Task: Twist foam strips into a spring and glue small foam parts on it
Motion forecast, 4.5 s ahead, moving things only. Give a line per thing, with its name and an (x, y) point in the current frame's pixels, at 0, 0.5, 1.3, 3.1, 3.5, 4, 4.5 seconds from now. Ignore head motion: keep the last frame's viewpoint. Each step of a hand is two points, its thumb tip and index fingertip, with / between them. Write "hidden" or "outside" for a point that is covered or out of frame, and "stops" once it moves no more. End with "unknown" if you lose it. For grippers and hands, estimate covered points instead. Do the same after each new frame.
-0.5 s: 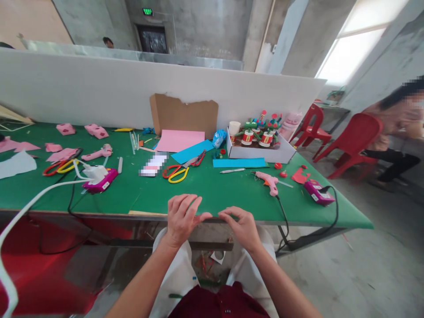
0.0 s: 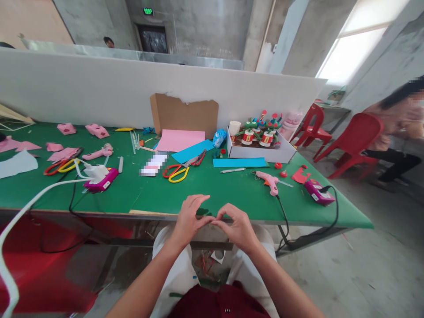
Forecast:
small green foam piece: (203, 212) (212, 212) (212, 213) hidden hidden hidden hidden
left hand: (215, 217)/(210, 198) (211, 216)/(214, 203) (214, 207)/(206, 212) unknown
right hand: (212, 219)/(216, 222) (218, 213)/(223, 218) (209, 214)/(206, 208) (240, 187)/(234, 186) (229, 153)/(224, 154) (228, 153)/(223, 159) (227, 153)/(223, 160)

